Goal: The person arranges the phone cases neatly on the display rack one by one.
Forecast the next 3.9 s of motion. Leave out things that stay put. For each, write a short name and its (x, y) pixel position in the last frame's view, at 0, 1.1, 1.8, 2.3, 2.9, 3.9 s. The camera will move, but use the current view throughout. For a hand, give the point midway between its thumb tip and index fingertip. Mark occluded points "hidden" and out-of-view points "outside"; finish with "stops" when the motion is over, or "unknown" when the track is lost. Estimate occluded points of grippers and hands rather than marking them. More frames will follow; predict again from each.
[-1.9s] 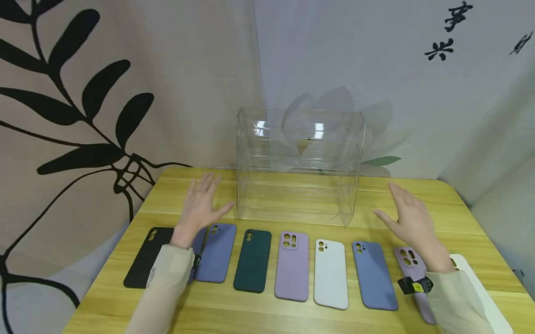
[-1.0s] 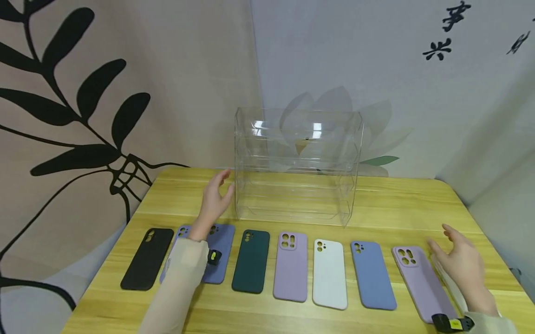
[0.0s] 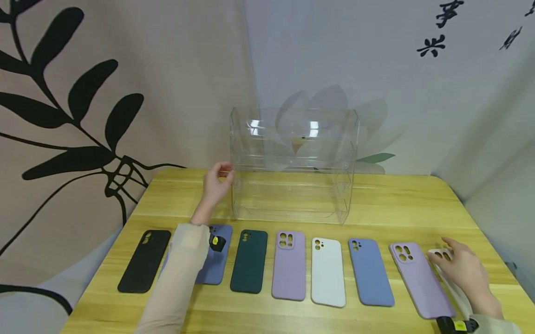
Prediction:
cream white phone case: (461, 288) (461, 288) (464, 284) (461, 275) (450, 265) (415, 242)
right hand: (430, 244) (436, 255) (441, 252) (440, 239) (430, 229) (394, 208)

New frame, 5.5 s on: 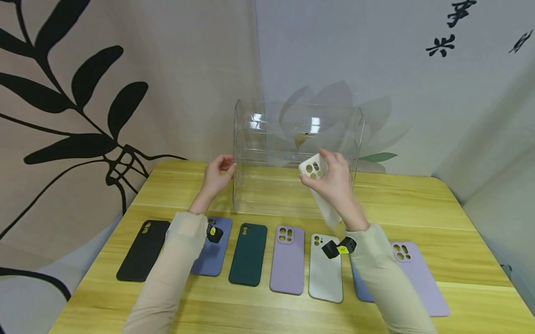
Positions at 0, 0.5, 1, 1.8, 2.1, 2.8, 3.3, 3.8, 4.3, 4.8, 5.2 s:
cream white phone case: (324, 189) (297, 165) (276, 129) (264, 118) (267, 115) (257, 126) stops
right hand: (306, 163) (283, 137) (265, 101) (259, 90) (262, 88) (251, 100) (246, 100) (249, 101) (268, 106) (285, 118) (301, 133)

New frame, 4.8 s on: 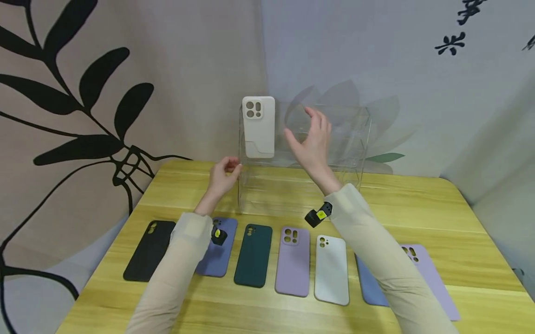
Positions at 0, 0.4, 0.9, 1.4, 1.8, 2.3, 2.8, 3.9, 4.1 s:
right hand: (291, 118) (308, 133) (326, 157) (344, 181) (363, 197) (390, 215) (403, 233) (405, 250) (405, 251)

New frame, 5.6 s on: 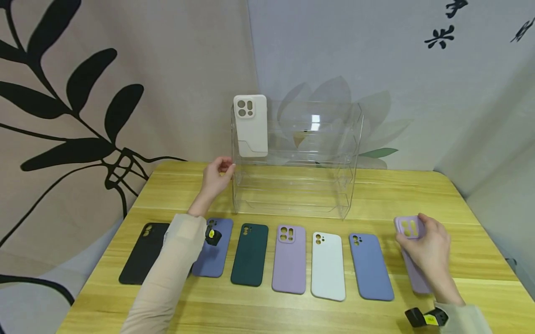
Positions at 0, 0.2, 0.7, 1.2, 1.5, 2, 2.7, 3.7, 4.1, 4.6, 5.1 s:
lilac phone case: (418, 254) (414, 246) (401, 227) (384, 215) (373, 209) (354, 196) (328, 164) (302, 116) (298, 117) (297, 123) (297, 126)
right hand: (404, 225) (402, 218) (389, 201) (372, 190) (362, 183) (343, 171) (317, 139) (300, 89) (298, 92) (295, 98) (294, 101)

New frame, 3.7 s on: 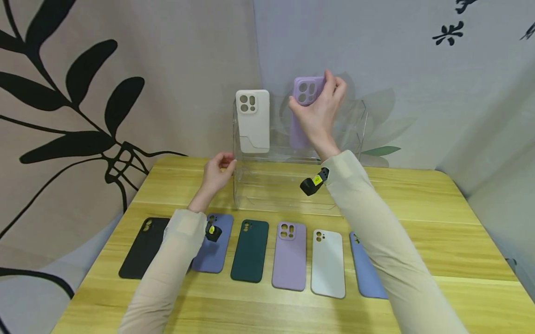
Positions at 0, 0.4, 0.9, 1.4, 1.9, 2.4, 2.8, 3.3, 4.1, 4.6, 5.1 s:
lilac phone case: (306, 112) (302, 114) (300, 119) (300, 123) stops
right hand: (304, 85) (301, 87) (298, 94) (297, 97) (297, 98) (296, 102) (296, 113) (304, 128) (327, 162) (341, 189) (350, 212)

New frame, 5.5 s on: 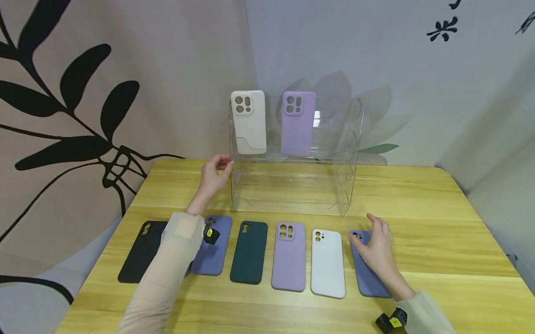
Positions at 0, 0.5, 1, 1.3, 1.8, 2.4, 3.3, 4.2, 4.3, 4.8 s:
periwinkle blue phone case: (369, 263) (369, 263) (370, 264) (371, 264) (372, 252) (373, 239) (364, 207) (350, 159) (348, 153) (346, 121)
right hand: (355, 225) (355, 234) (357, 234) (358, 234) (358, 225) (361, 212) (351, 181) (338, 134) (337, 127) (337, 92)

